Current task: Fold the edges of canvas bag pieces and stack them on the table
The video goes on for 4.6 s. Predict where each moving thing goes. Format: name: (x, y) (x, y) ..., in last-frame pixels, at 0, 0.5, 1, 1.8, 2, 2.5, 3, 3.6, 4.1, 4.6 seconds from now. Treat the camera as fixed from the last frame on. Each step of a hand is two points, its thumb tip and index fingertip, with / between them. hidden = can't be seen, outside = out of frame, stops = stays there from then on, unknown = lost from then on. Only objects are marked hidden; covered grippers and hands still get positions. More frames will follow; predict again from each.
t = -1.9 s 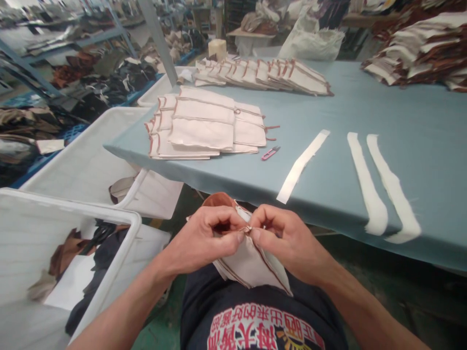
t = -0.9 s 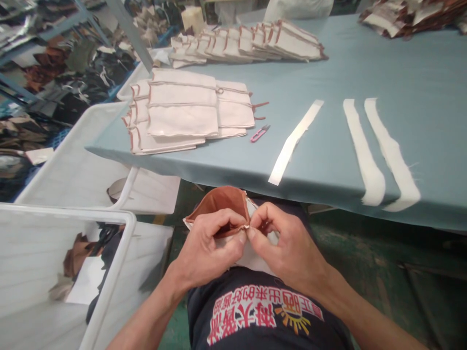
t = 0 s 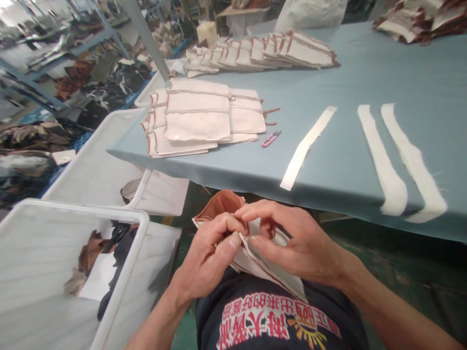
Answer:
cream canvas bag piece with brown lining: (241, 241) (238, 242) (235, 247) (236, 247) (238, 244) (250, 241) (258, 241) (252, 240) (250, 239) (248, 240)
left hand: (239, 233)/(240, 246) (239, 237)/(239, 249) (236, 242)/(235, 256) (243, 254)/(232, 271) (246, 253)/(241, 268) (250, 242)/(251, 252) (253, 241)/(252, 255) (247, 242)/(250, 249) (247, 238)/(250, 247) (245, 234)/(241, 246)
right hand: (253, 234)/(241, 222) (243, 235)/(247, 250) (251, 233)/(252, 246) (253, 260)/(260, 262) (257, 256)/(264, 259) (258, 243)/(267, 246) (269, 237)/(269, 240) (266, 235)/(264, 240) (263, 241)/(264, 241) (254, 237)/(255, 244)

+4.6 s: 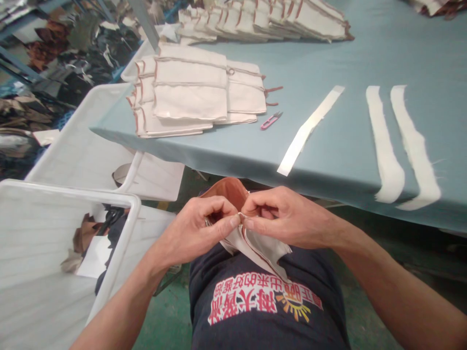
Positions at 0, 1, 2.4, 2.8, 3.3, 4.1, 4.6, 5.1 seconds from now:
cream canvas bag piece with brown lining: (241, 224) (238, 223) (235, 228) (236, 228) (235, 229) (236, 232) (243, 237) (255, 234)
left hand: (238, 218)/(234, 229) (231, 224)/(231, 234) (233, 223)/(230, 234) (226, 229)/(231, 237) (216, 220)/(221, 230) (210, 225)/(225, 225) (215, 236)/(231, 238) (239, 235)/(235, 245)
right hand: (247, 221)/(248, 228) (246, 222)/(252, 225) (238, 226)/(246, 227) (244, 227)/(242, 228) (237, 222)/(251, 224) (233, 225)/(236, 231) (239, 237)/(239, 236) (262, 235)/(263, 244)

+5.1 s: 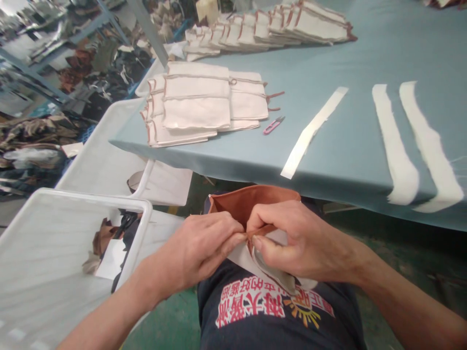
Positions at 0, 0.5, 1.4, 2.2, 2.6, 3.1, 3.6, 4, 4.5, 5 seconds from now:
cream canvas bag piece with brown lining: (255, 235) (259, 227) (249, 242) (250, 237) (255, 235) (236, 236) (228, 235) (226, 241) (228, 241) (237, 239)
left hand: (239, 236)/(237, 245) (253, 230)/(241, 241) (251, 256)/(243, 271) (255, 238)/(235, 243) (238, 201)/(233, 231) (233, 216)/(237, 223) (237, 214)/(232, 222) stops
right hand: (262, 236)/(263, 245) (260, 233)/(261, 240) (247, 244)/(265, 251) (260, 256)/(289, 276) (268, 199)/(271, 209) (248, 208)/(248, 212) (244, 211)/(252, 219) (241, 210)/(252, 220) (243, 211)/(259, 222) (248, 209)/(265, 219)

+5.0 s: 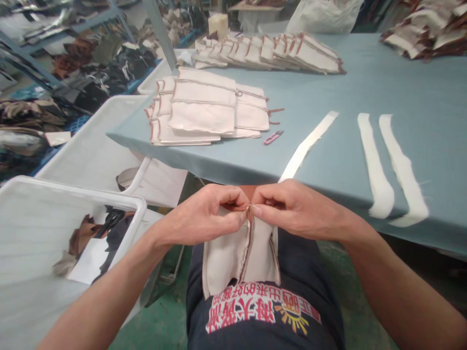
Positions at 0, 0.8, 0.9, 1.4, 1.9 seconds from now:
cream canvas bag piece with brown lining: (242, 238) (250, 232) (249, 231) (248, 226) (237, 232)
left hand: (244, 217)/(242, 223) (243, 215)/(245, 223) (241, 214)/(245, 224) (232, 212)/(233, 217) (224, 213)/(225, 216)
right hand: (253, 210)/(269, 221) (257, 212)/(267, 218) (258, 213)/(266, 218) (253, 211)/(254, 218) (243, 205)/(246, 219)

